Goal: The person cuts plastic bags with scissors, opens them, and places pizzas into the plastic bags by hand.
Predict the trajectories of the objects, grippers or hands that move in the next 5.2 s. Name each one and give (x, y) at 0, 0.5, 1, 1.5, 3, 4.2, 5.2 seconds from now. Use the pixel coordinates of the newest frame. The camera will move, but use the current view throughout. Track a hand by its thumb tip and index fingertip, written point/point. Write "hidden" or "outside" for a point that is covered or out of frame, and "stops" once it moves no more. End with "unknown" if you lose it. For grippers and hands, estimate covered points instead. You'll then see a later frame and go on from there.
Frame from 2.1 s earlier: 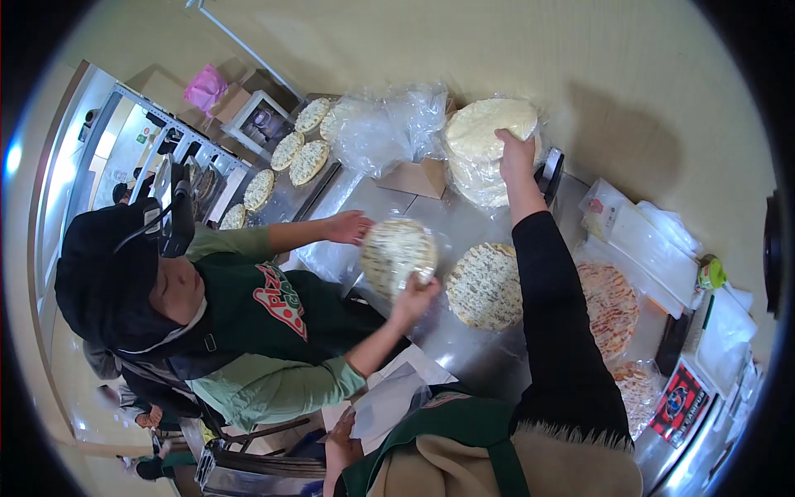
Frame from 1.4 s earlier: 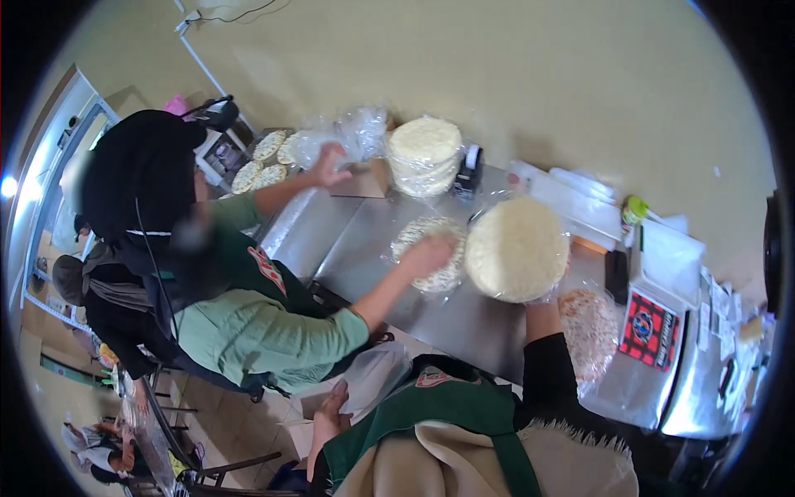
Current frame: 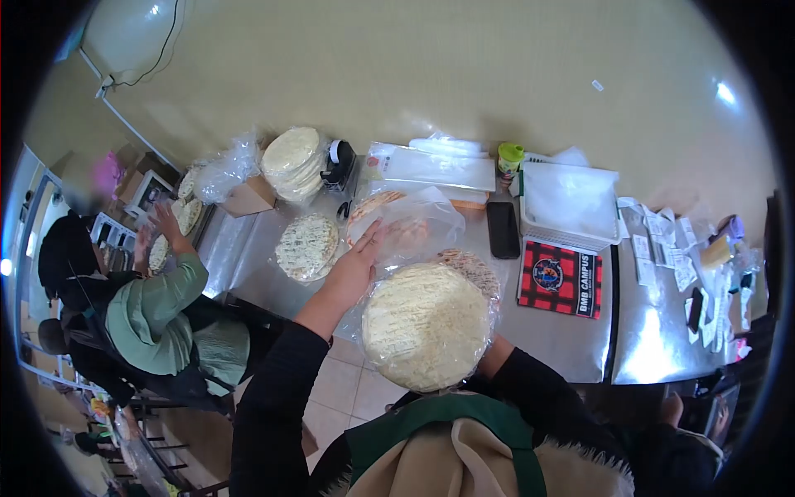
wrapped plain cheese pizza: hidden hidden (456, 280) (435, 309) (654, 346) stops
clear plastic bag: (412, 227) (393, 228) (428, 254) (439, 301) (654, 346) stops
small white tissue: hidden hidden hidden (488, 223) (504, 183) (299, 354) (508, 180)
left hand: (366, 270)/(381, 231) (379, 287)/(407, 259) (411, 323)/(404, 321) (412, 399)/(406, 394) (369, 336)/(373, 331) (327, 359)/(313, 319) (336, 378)/(341, 372)

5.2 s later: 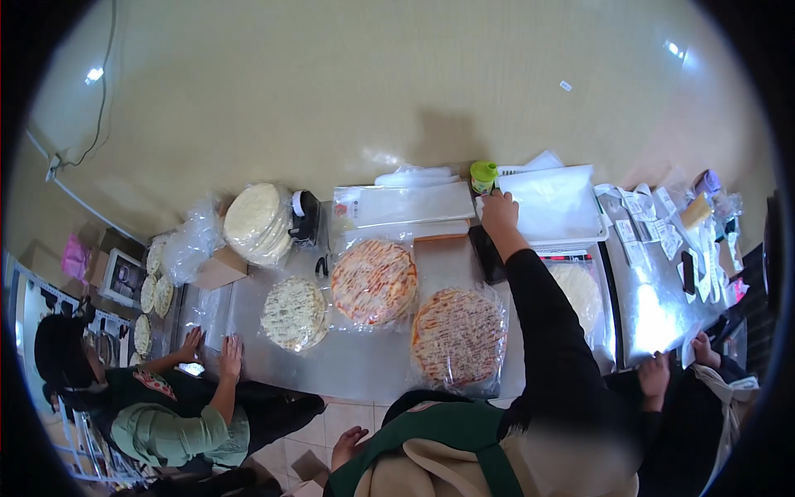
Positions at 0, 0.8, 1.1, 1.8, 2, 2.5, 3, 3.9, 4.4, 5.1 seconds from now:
clear plastic bag: hidden (550, 202) (484, 178) (320, 477) (294, 474) (306, 470) outside (298, 458) (284, 426) (291, 429)
left hand: (359, 437)/(361, 429) (353, 424)/(352, 418) (345, 433)/(343, 423) (298, 474)/(305, 467) (263, 467)/(266, 463) (252, 487)/(230, 476) outside (285, 487)/(285, 469) (287, 465)/(283, 454) (283, 464)/(283, 451)
right hand: (486, 208)/(487, 202) (533, 213)/(537, 213) (502, 219)/(507, 219) (339, 470)/(337, 459) (334, 463)/(319, 450) (303, 470)/(306, 458) (306, 495)/(307, 484) (309, 422)/(309, 415) (263, 221)/(273, 222) (259, 202)/(259, 195)

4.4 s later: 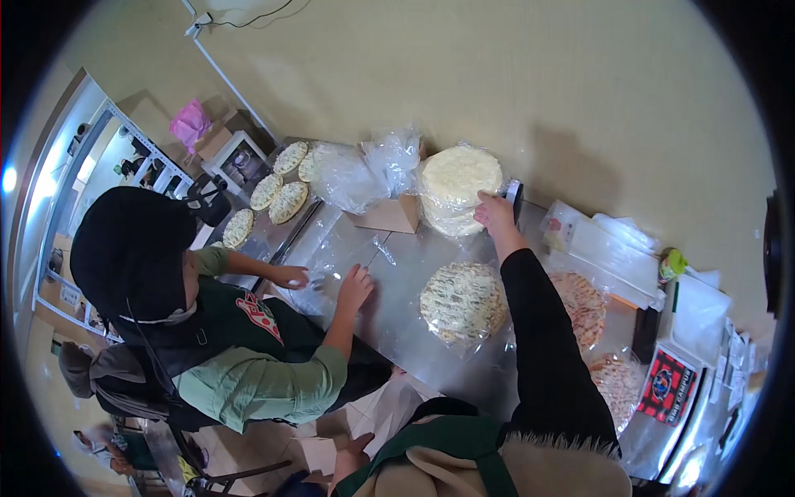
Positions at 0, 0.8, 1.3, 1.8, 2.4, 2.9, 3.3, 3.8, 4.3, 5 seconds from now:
wrapped plain cheese pizza: (461, 175) (474, 180) hidden hidden hidden (637, 412) (644, 410) (640, 412) (666, 414) (661, 404)
clear plastic bag: (388, 410) (398, 418) (394, 442) (498, 463) (646, 395) (644, 394) (637, 404) (639, 416) (663, 416) (661, 412)
left hand: (369, 451)/(370, 437) (368, 450)/(376, 437) (363, 467)/(368, 445) (435, 464)/(452, 438) (599, 421)/(645, 399) (619, 431)/(637, 416) (616, 451)/(613, 451) (618, 462)/(615, 460) (631, 483)/(632, 478) (581, 470)/(582, 459)
right hand: (478, 193)/(483, 197) (503, 177)/(497, 168) unknown

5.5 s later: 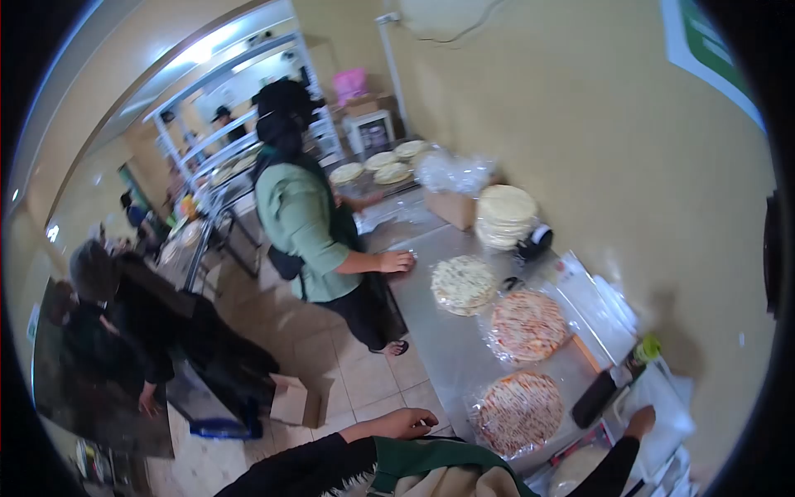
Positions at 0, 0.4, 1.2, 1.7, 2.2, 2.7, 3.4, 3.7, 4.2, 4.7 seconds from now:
clear plastic bag: (656, 416) (655, 404) (360, 410) (268, 350) (267, 350) (343, 388) (385, 399) (358, 374) (351, 331) (382, 293)
left hand: (429, 430)/(436, 423) (417, 424)/(425, 417) (337, 397)/(345, 388) (245, 346)/(249, 350) (249, 344)/(252, 334) (318, 368)/(318, 362) (380, 392)/(384, 382) (332, 361)/(343, 359) (316, 332)/(334, 327) (354, 311)/(364, 309)
right hand: (645, 412)/(644, 413) (659, 411)/(661, 415) (342, 398)/(344, 396) (294, 347)/(298, 348) (273, 361)/(285, 355) (355, 375)/(357, 385) (398, 388)/(400, 388) (377, 363)/(378, 365) (376, 325)/(378, 322) (508, 228)/(512, 229)

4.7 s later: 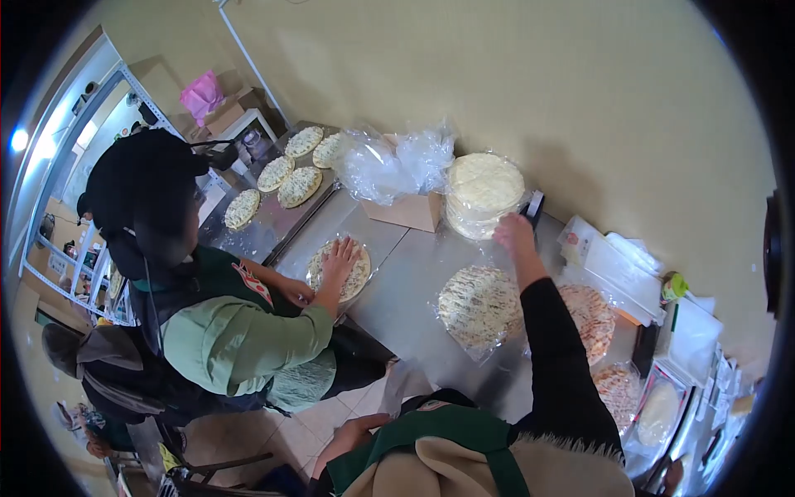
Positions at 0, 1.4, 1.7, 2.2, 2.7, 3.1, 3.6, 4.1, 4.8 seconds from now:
wrapped plain cheese pizza: (484, 183) (555, 234) (565, 381) (612, 443) (629, 428) (624, 431) (617, 435) (610, 439) (609, 456)
clear plastic bag: (402, 389) (404, 416) (393, 458) (438, 486) (613, 387) (634, 381) (624, 410) (601, 433) (617, 469)
left hand: (389, 434)/(395, 420) (377, 454)/(373, 429) (360, 485)/(365, 459) outside/(382, 482) (566, 409)/(598, 375) (603, 404)/(634, 371) (585, 450)/(616, 437) (571, 476)/(568, 475) outside
right hand: (502, 217)/(503, 213) (613, 254)/(596, 226) (630, 362)/(619, 327) (661, 433)/(652, 406) (683, 400)/(672, 383) unknown

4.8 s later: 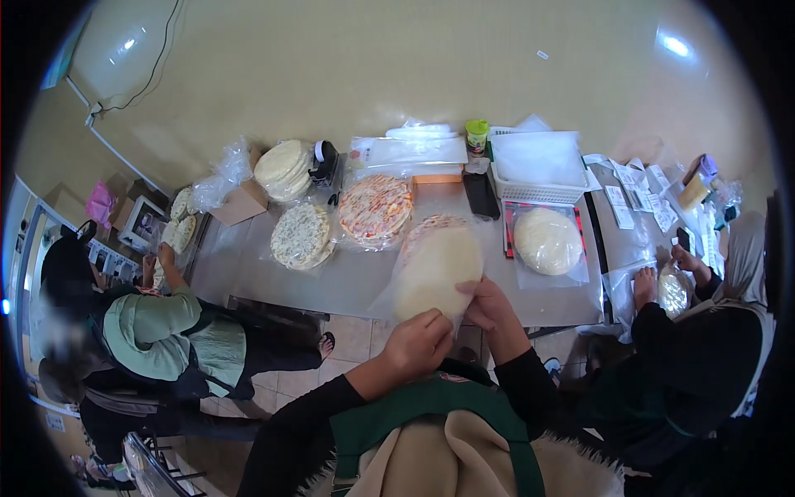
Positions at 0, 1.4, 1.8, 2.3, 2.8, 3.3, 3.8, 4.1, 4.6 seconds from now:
wrapped plain cheese pizza: (439, 276) (537, 237) stops
clear plastic bag: (435, 276) (539, 247) stops
clear plastic bag: hidden (540, 158) (537, 159) (532, 152) (398, 255) (336, 327) (383, 279) (375, 282) (318, 336)
left hand: (449, 333)/(446, 330) (461, 301)/(458, 298) (430, 315)/(431, 308) (411, 340)/(412, 332) (376, 362)/(359, 333) (314, 346)/(315, 346) (330, 308)/(335, 311) (301, 307)/(312, 306) (248, 349)/(260, 328)
right hand: (467, 281)/(451, 264) (522, 168)/(532, 148) (522, 173)/(525, 173) (511, 172)/(525, 179) (400, 243)/(395, 231) (348, 297)/(348, 296) (416, 240)/(417, 229) (434, 271)/(420, 254) (393, 300)/(357, 287)

